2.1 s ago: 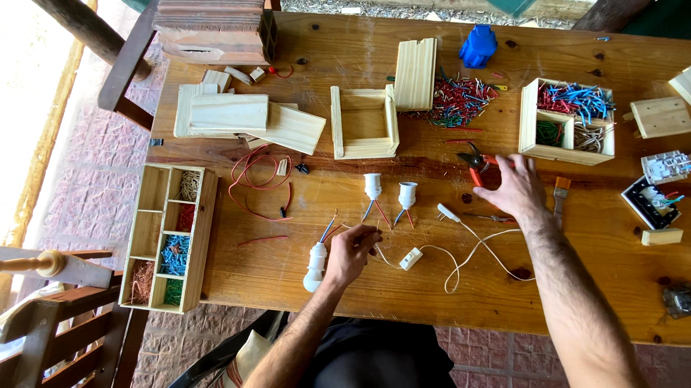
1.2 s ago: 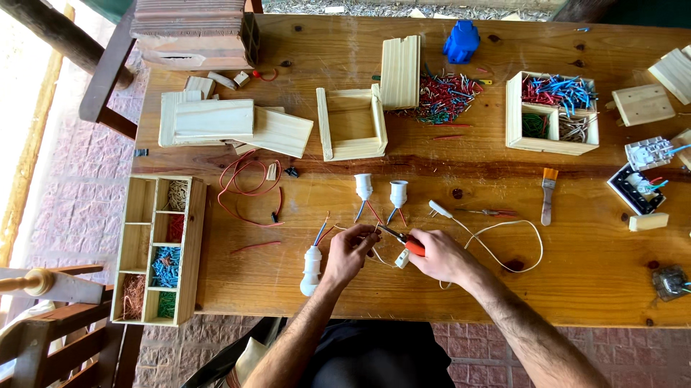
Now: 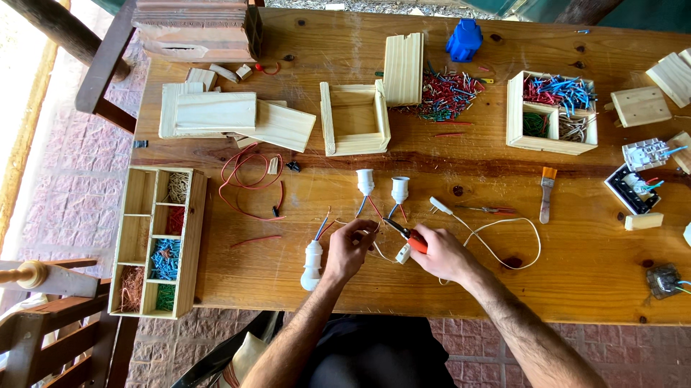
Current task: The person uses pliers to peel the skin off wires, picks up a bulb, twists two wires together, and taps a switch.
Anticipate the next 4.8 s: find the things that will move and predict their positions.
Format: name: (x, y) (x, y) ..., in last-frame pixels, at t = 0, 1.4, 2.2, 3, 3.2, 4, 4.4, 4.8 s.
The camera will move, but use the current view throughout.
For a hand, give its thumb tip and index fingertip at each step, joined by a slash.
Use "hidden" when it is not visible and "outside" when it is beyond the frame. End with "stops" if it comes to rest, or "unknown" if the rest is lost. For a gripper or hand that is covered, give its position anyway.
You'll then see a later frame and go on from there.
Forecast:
red-handled cutting pliers: (411, 238) (395, 241) (457, 192) (404, 239) (398, 242) (390, 240) (385, 241) (442, 192)
white cord with switch and plug: (404, 253) (386, 261) (400, 255) (394, 252) (393, 256) (387, 254) (385, 258) (398, 258)
left hand: (374, 234)/(378, 227) (376, 234)/(377, 226) (367, 233)/(369, 224) (369, 229)/(371, 233) (370, 230)/(373, 235) (374, 232)/(375, 229) (367, 233)/(375, 233) (367, 236)/(373, 241)
right hand: (410, 250)/(411, 244) (400, 260)/(403, 243) (449, 208)/(468, 195) (408, 256)/(414, 236) (400, 257)/(406, 237) (393, 256)/(400, 232) (384, 256)/(395, 234) (434, 214)/(446, 192)

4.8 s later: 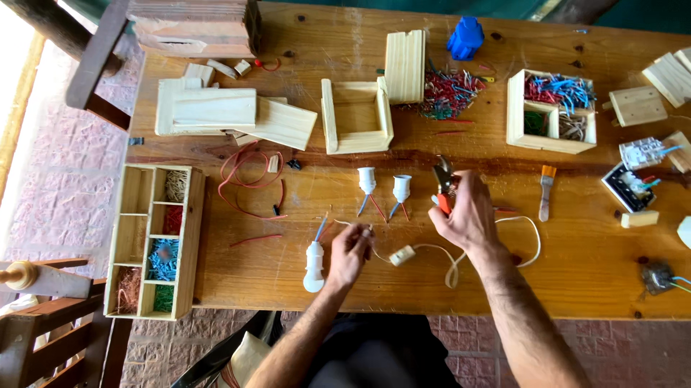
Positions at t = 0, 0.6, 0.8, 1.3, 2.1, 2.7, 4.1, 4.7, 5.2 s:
red-handled cutting pliers: (446, 190) (396, 238) (394, 239) (399, 241) (395, 244) (427, 213) (469, 162) stops
left hand: (370, 234)/(376, 238) (369, 228)/(378, 231) (368, 228)/(378, 233) (376, 232)/(381, 233) (378, 235)/(378, 230) (385, 239)/(385, 239) (374, 228)/(377, 228) (379, 235)/(381, 236) (371, 231)/(374, 234)
right hand: (438, 211)/(449, 189) (398, 255)/(401, 229) (394, 258)/(397, 230) (405, 257)/(405, 230) (400, 269)/(404, 248) (421, 239)/(427, 235) (410, 202)/(407, 186) (382, 231)/(381, 230) (389, 219)/(385, 213)

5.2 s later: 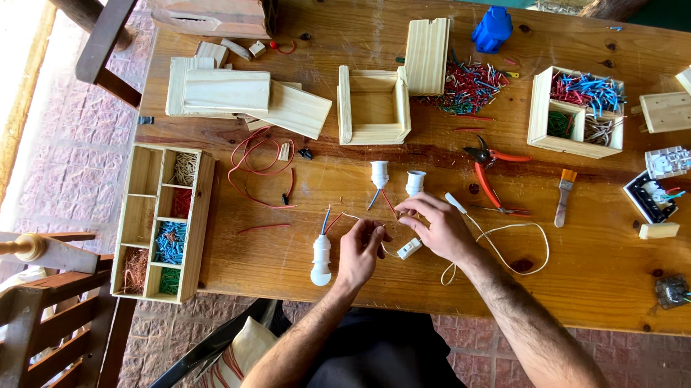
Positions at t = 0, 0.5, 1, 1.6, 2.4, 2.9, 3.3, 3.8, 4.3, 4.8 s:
red-handled cutting pliers: (487, 164) (487, 164) (478, 162) (498, 168) (399, 249) (396, 246) (413, 220) (402, 242) (397, 243) (439, 198)
right hand: (401, 218)/(397, 211) (388, 230)/(386, 229) (468, 174)/(485, 146) (509, 172)/(515, 158) (415, 245)/(403, 227) (413, 243)/(401, 229) (434, 222)/(423, 203) (421, 239)/(408, 223) (416, 240)/(405, 224) (456, 208)/(450, 184)

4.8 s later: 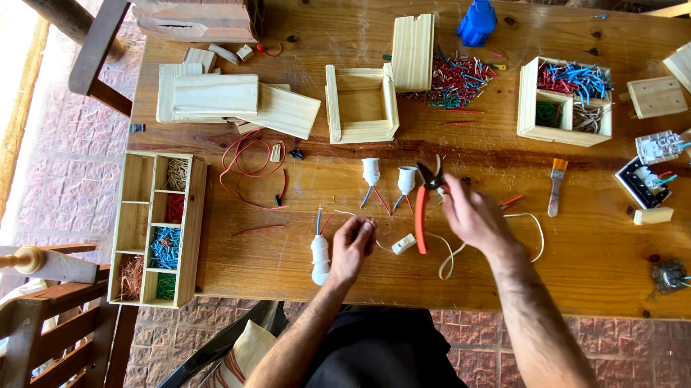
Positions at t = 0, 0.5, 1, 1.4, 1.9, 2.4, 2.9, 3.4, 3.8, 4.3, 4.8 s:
red-handled cutting pliers: (430, 192) (390, 237) (386, 238) (387, 236) (422, 218) (389, 239) (383, 238) (383, 238) (413, 214) (401, 239) (383, 240)
white cord with switch and plug: (404, 245) (397, 238) (394, 238) (395, 235) (397, 237) (395, 239) stops
right hand: (448, 202)/(441, 178) (410, 235)/(396, 219) (405, 234)/(391, 218) (407, 230)/(393, 213) (441, 225)/(433, 205) (405, 235)/(394, 221) (400, 232)/(387, 219) (400, 231)/(388, 219) (429, 221)/(423, 203) (420, 239)/(409, 224) (400, 234)/(389, 223)

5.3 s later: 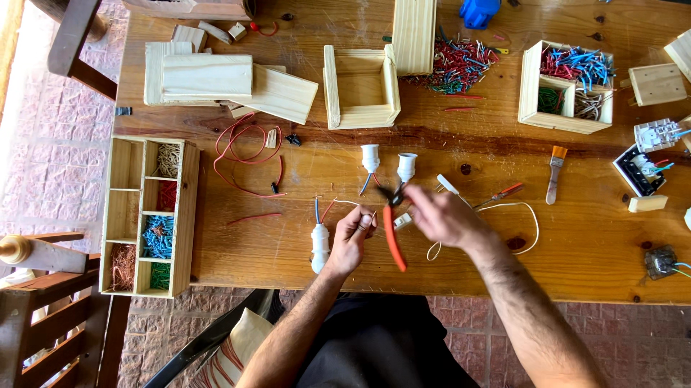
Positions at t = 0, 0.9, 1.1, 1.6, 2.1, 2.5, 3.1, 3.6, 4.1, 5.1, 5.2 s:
red-handled cutting pliers: (394, 208) (382, 231) (382, 230) (401, 219) (383, 230) (381, 229) (403, 199) (445, 186) (482, 144) stops
left hand: (371, 214)/(377, 226) (369, 210)/(373, 221) (369, 210)/(372, 222) (366, 206)/(373, 218) (369, 209)/(373, 219) (366, 210)/(372, 220) (367, 207)/(374, 218) (357, 204)/(367, 213) (363, 206)/(370, 200) (372, 211)/(379, 207) (375, 213)/(380, 204)
right hand: (416, 210)/(401, 193) (403, 224)/(385, 210) (402, 223)/(386, 210) (426, 219)/(410, 200) (403, 224)/(386, 207) (403, 227)/(385, 211) (425, 210)/(417, 190) (461, 195)/(457, 177) (493, 152)/(499, 143) (383, 204)/(379, 203) (384, 202)/(382, 202)

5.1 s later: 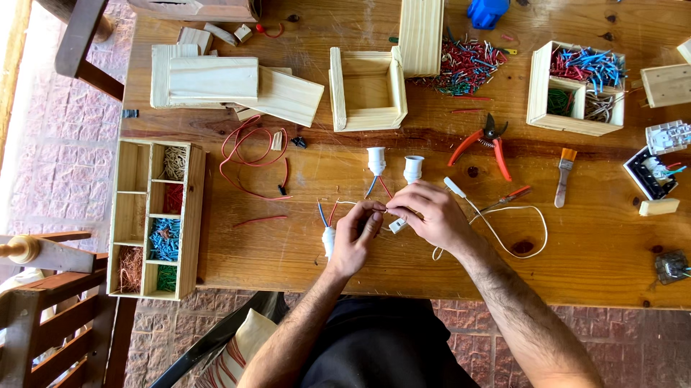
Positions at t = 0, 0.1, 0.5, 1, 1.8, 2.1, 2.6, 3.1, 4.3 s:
left hand: (379, 215)/(386, 210) (382, 216)/(387, 207) (385, 214)/(386, 209) (381, 216)/(383, 215) (388, 218)/(388, 206) (387, 214)/(387, 212) (384, 217)/(385, 216) (384, 226)/(387, 224) (369, 217)/(368, 213)
right hand: (391, 208)/(387, 207) (391, 206)/(390, 206) (388, 209)/(390, 210) (389, 213)/(387, 214) (398, 209)/(400, 211) (404, 202)/(403, 200) (390, 216)/(386, 213) (390, 221)/(390, 222) (387, 222)/(387, 220)

